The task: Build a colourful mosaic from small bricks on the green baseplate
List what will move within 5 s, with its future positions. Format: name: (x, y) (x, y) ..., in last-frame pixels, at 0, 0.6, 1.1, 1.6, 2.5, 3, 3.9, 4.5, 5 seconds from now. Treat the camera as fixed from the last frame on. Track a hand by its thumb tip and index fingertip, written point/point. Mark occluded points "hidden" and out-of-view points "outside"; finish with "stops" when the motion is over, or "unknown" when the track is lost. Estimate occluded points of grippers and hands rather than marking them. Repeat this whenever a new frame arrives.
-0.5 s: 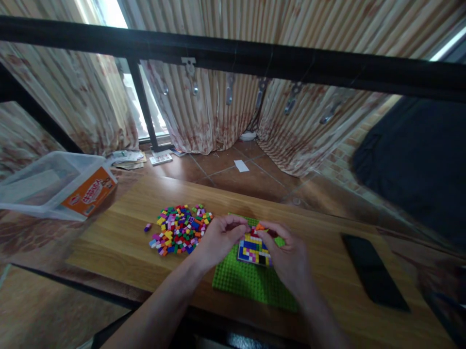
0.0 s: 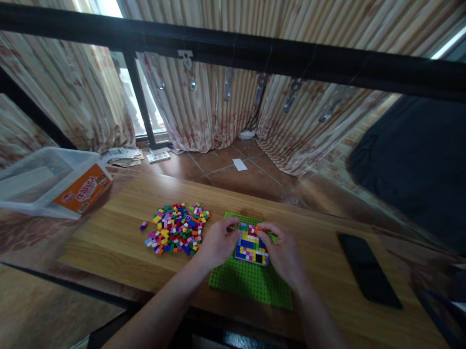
small blue brick: hidden hidden hidden hidden hidden (221, 221) (270, 225) (263, 230) (263, 230)
left hand: (238, 232)/(242, 224) (240, 236)/(244, 226) (240, 238)/(244, 227) (223, 230)/(228, 223) (195, 223)/(195, 221) (221, 226)/(225, 220) (240, 230)/(242, 228) (239, 238)/(242, 240) (239, 240)/(244, 240)
right hand: (259, 230)/(256, 230) (258, 231)/(254, 230) (257, 231)/(254, 230) (257, 232)/(255, 230) (257, 232)/(254, 230) (257, 232)/(255, 228) (271, 228)/(267, 226) (267, 231)/(262, 230) (266, 230)/(262, 230)

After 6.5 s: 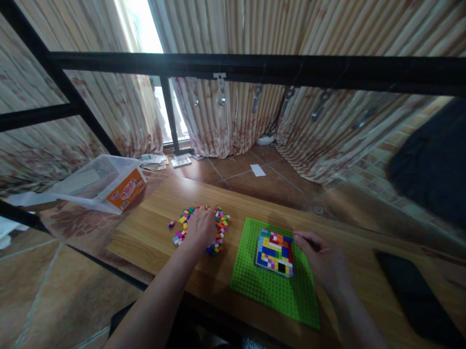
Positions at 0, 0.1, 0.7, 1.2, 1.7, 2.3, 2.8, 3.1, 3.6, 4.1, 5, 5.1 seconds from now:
small lavender brick: hidden hidden (274, 243) (300, 238) (288, 241) stops
left hand: (210, 221)/(212, 222) (215, 218)/(218, 218) (278, 242)/(277, 240) (262, 231)/(261, 228) (263, 243)/(264, 234) (262, 246)/(270, 240) (261, 246)/(271, 242) (262, 246)/(269, 239) (262, 246)/(269, 240) (261, 246)/(268, 239) (215, 220)/(220, 218) (218, 223)/(222, 222)
right hand: (296, 236)/(292, 236) (300, 234)/(296, 233) (273, 249)/(271, 239) (298, 242)/(296, 240) (287, 244)/(287, 243) (286, 244)/(288, 233) (287, 245)/(288, 235) (287, 245)/(288, 235) (288, 234)/(282, 236) (284, 235)/(281, 238) (295, 230)/(286, 233) (296, 230)/(287, 233)

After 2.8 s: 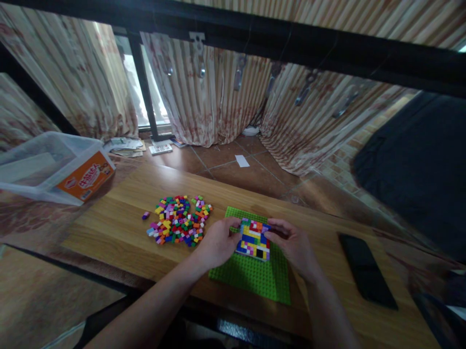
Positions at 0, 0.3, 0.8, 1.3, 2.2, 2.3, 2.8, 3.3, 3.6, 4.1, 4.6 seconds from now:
small green brick: hidden hidden hidden hidden hidden hidden hidden (245, 221) (256, 227) (266, 227) (277, 226)
left hand: (240, 235)/(249, 230) (241, 235)/(248, 228) (241, 234)/(248, 229) (240, 235)/(247, 227) (194, 211)/(200, 209) (197, 213)/(202, 213) (205, 215)/(205, 214) (242, 222)/(240, 224) (257, 232)/(254, 234) (258, 232)/(256, 240) (249, 228)/(247, 234)
right hand: (264, 232)/(266, 223) (264, 233)/(266, 223) (265, 222)/(260, 224) (262, 223)/(259, 226) (273, 218)/(264, 222) (273, 218)/(265, 221) (274, 221)/(269, 221) (268, 224)/(265, 220) (256, 231)/(251, 224) (266, 230)/(262, 230) (278, 232)/(272, 228)

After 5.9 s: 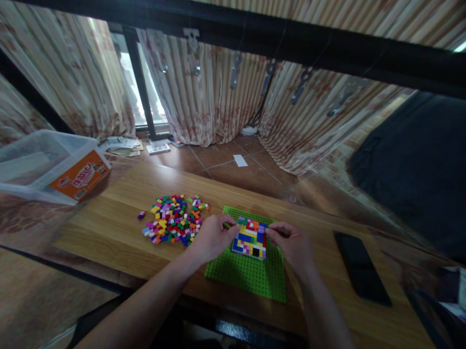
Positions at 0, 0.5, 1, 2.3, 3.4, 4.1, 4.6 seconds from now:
small yellow brick: hidden hidden hidden hidden (275, 229) (267, 234) (266, 233)
right hand: (265, 228)/(267, 231) (267, 229)/(267, 231) (265, 227)/(265, 229) (273, 219)/(268, 219) (274, 234)/(271, 229) (265, 235)/(265, 232) (264, 234)/(266, 235)

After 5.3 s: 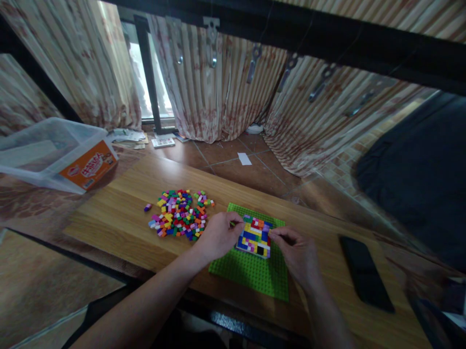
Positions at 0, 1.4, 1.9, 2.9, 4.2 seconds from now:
left hand: (243, 225)/(246, 231) (201, 214)/(206, 217) (202, 216)/(206, 219) (240, 222)/(243, 227) (260, 226)/(261, 229)
right hand: (270, 232)/(269, 236) (281, 226)/(279, 226) (278, 226)/(276, 226) (270, 225)/(265, 226) (309, 226)/(303, 227)

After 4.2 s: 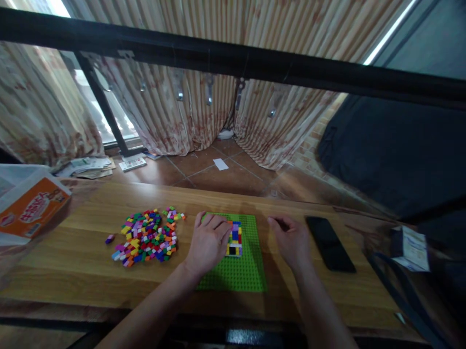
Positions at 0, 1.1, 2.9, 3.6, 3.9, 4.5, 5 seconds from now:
left hand: (229, 229)/(232, 232) (228, 232)/(232, 230) (228, 232)/(232, 229) (227, 232)/(232, 227) (216, 229)/(221, 223) (173, 226)/(178, 220) (167, 227)/(173, 226)
right hand: (272, 218)/(269, 220) (312, 238)/(337, 238) (367, 230)/(364, 233) (246, 226)/(244, 219) (234, 233)/(233, 224) (220, 244)/(226, 221) (222, 241)/(226, 221)

